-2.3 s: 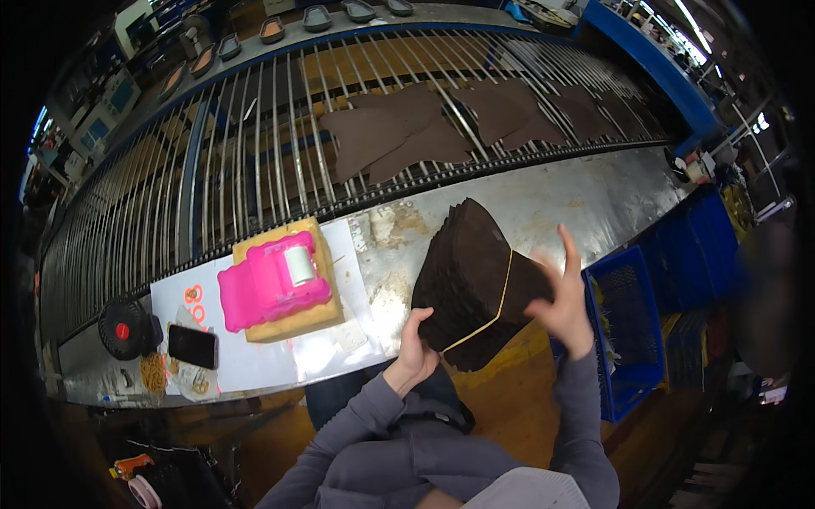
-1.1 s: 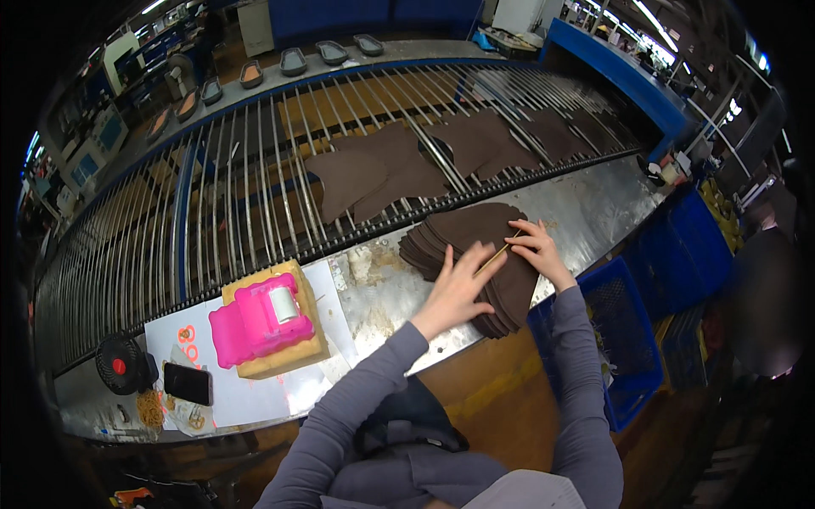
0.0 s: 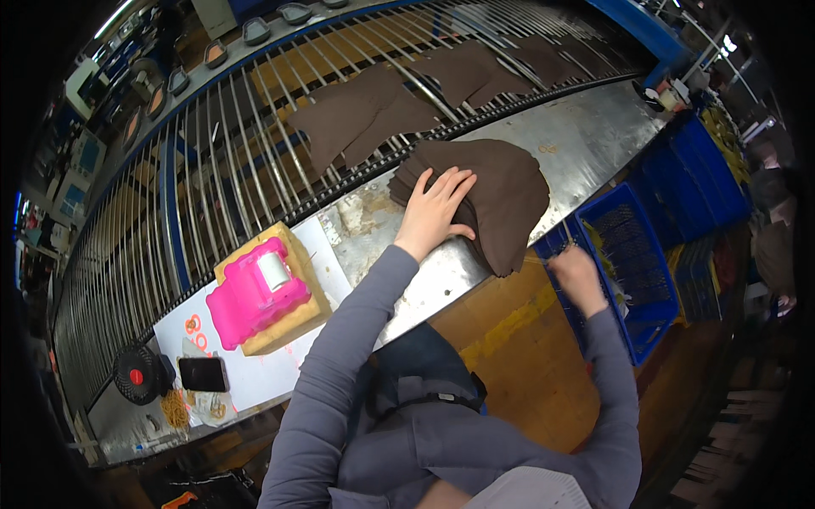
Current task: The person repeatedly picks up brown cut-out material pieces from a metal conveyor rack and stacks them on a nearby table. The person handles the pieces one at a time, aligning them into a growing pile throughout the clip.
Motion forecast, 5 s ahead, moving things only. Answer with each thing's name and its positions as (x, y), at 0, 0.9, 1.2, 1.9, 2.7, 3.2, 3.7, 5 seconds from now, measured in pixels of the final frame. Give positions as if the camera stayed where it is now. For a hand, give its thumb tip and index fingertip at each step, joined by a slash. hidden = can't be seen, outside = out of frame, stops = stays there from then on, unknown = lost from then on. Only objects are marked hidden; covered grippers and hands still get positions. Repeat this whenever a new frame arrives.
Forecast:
brown cut-out piece: hidden (490, 167) (499, 166) (194, 205) (205, 223) (288, 200) (344, 181) (284, 151)
left hand: (473, 237)/(473, 177) (434, 190)/(418, 158) (441, 186)/(430, 171) (166, 326)/(155, 294) (173, 343)/(165, 318) (211, 303)/(214, 276) (249, 273)/(274, 243) (260, 169)/(252, 151)
right hand: (557, 267)/(553, 266) (524, 202)/(541, 186) (536, 198)/(546, 187) (280, 233)/(245, 227) (278, 243)/(250, 241) (340, 232)/(322, 224) (386, 221)/(371, 211) (569, 191)/(556, 172)

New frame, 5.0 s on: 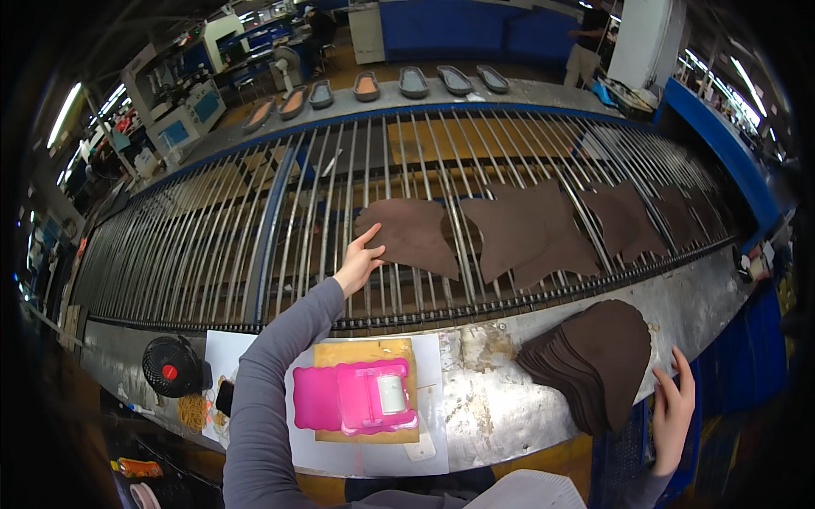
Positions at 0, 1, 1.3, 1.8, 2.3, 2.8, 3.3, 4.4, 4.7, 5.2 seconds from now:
stack of brown cut-out pieces: (593, 360) (594, 364) (604, 370) (598, 368) (603, 376) stops
brown cut-out piece: (410, 234) (425, 266) stops
brown cut-out piece: hidden hidden hidden hidden (637, 351) (517, 432) (286, 339) (429, 349) (475, 342) (531, 279)
left hand: (383, 246)/(380, 222) (556, 359)/(520, 339) (554, 335)/(559, 332) (531, 358)/(516, 332) (549, 383)/(554, 356) (414, 466)/(428, 438) (237, 405)/(243, 387) (329, 391)/(365, 378) (377, 379)/(414, 366) (448, 323)/(471, 303)
right hand: (663, 390)/(660, 372) (626, 393)/(614, 388) (633, 395)/(622, 389) (631, 384)/(631, 371) (639, 381)/(657, 368) (641, 394)/(670, 362) (392, 372)/(364, 352) (458, 358)/(452, 344) (498, 358)/(496, 343) (598, 319)/(598, 305)

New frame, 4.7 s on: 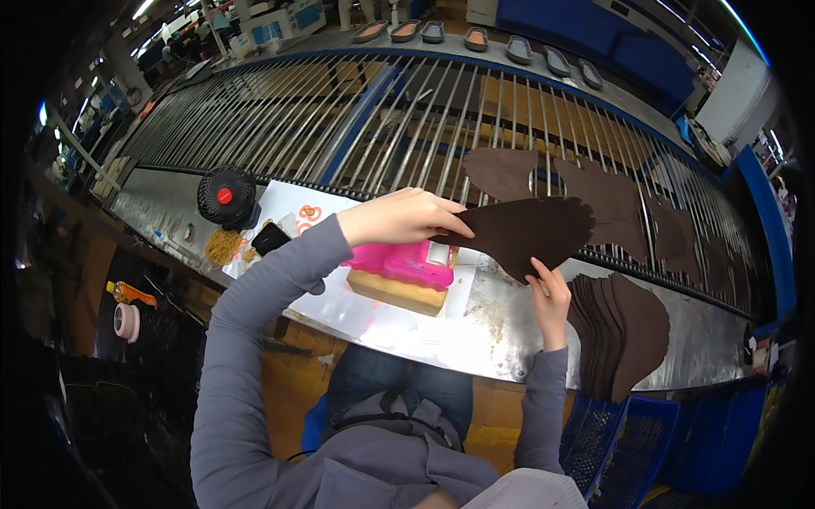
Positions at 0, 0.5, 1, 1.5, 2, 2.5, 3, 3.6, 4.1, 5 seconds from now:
brown cut-out piece: (525, 232) (584, 187) (490, 179) (507, 184) stops
brown cut-out piece: hidden hidden hidden hidden (639, 334) (649, 261) (391, 157) (379, 166) (475, 211) (570, 225)
left hand: (434, 232)/(470, 231) (509, 207)/(532, 198) (447, 188)/(457, 181) (382, 169)/(392, 164) (365, 227)/(384, 215) (376, 231)/(396, 217) (332, 206)/(351, 190) (308, 212)/(326, 197) (395, 223)/(418, 219) (519, 191)/(557, 193)
right hand: (529, 279)/(533, 261) (625, 266)/(628, 253) (525, 210)/(524, 202) (652, 337)/(661, 336) (634, 363)/(652, 371) (661, 319)/(677, 303) (468, 230)/(456, 190) (441, 234)/(433, 208) (494, 261)/(498, 244) (635, 244)/(651, 215)

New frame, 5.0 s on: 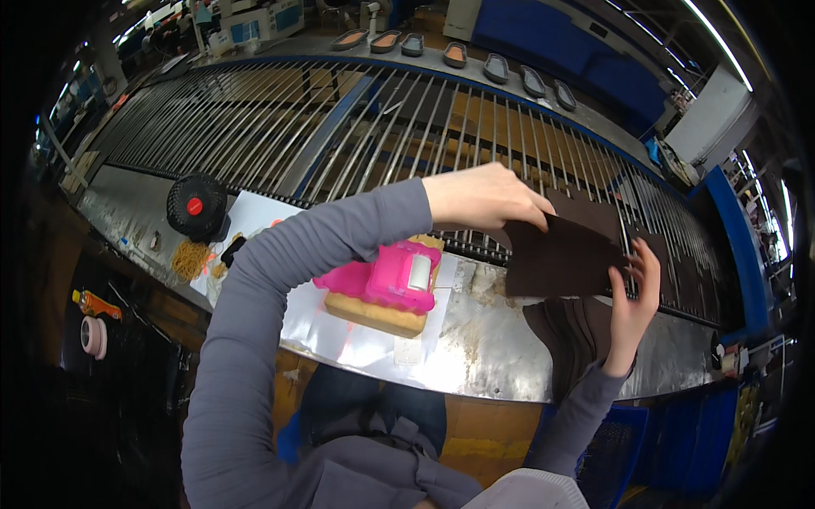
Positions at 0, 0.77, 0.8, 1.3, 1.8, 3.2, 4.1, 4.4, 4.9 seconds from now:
brown cut-out piece: (560, 258) (504, 185) (507, 187) (527, 191) stops
brown cut-out piece: hidden hidden hidden hidden hidden (405, 173) (452, 236) (498, 263) (577, 271)
left hand: (505, 219)/(543, 223) (296, 212)/(310, 198) (297, 215)/(311, 200) (311, 273)/(321, 254) (310, 307)/(321, 289) (307, 237)/(331, 212) (345, 253)/(379, 246) (400, 259)/(439, 261) (494, 256)/(525, 263)
right hand: (613, 272)/(630, 245) (515, 205)/(519, 201) (517, 205)/(520, 202) (609, 316)/(625, 303) (589, 331)/(600, 323) (459, 264)/(450, 246) (471, 286)/(465, 276) (495, 306)/(493, 297) (589, 322)/(617, 294)

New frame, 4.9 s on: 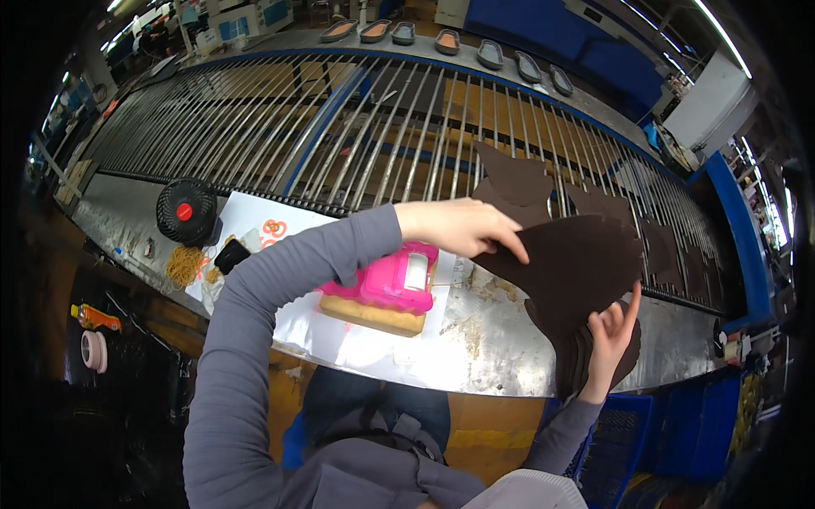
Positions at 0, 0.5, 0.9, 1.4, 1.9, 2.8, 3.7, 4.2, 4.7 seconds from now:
brown cut-out piece: (577, 267) (498, 149) (481, 182) (504, 190) stops
brown cut-out piece: hidden hidden hidden (610, 336) (611, 338) (509, 351) (479, 357) stops
brown cut-out piece: hidden hidden hidden hidden hidden hidden (392, 185) (363, 191) (468, 242)
left hand: (489, 250)/(522, 257) (355, 120)/(368, 100) (272, 219)/(279, 202) (267, 274)/(274, 256) (278, 303)/(285, 284) (462, 360)/(473, 330) (284, 244)/(296, 226) (265, 246)/(271, 231) (359, 250)/(382, 244)
right hand: (589, 314)/(617, 284) (516, 188)/(527, 173) (504, 208)/(514, 207) (608, 364)/(625, 369) (607, 373)/(621, 378) (527, 390)/(544, 375) (449, 272)/(438, 248) (423, 262)/(406, 244) (472, 292)/(468, 278)

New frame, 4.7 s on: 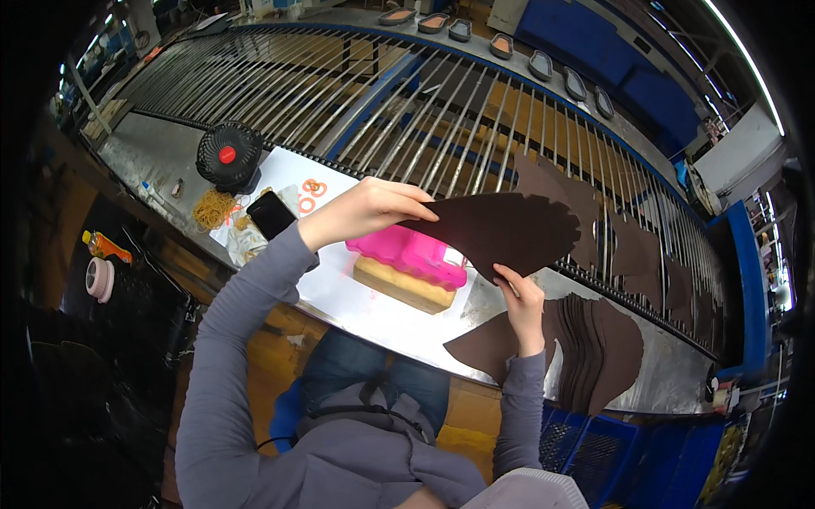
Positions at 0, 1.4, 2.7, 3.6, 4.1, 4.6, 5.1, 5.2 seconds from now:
brown cut-out piece: (486, 347) (486, 347) (532, 182) (430, 161) (518, 238) (586, 231) (466, 170) (472, 174)
brown cut-out piece: (507, 230) (486, 156) hidden hidden (490, 165) (490, 165) hidden hidden
left hand: (407, 217)/(431, 215) (449, 139)/(461, 127) (421, 252)/(446, 240) (329, 203)/(355, 193) (412, 224)/(449, 230) (492, 229)/(518, 234) (422, 173)/(431, 169) (424, 180)/(433, 175)
right hand: (498, 282)/(497, 267) (592, 243)/(589, 222) (580, 275)/(599, 247) (474, 245)/(464, 217) (506, 288)/(509, 272) (599, 302)/(603, 287) (495, 206)/(496, 199) (501, 211)/(502, 203)

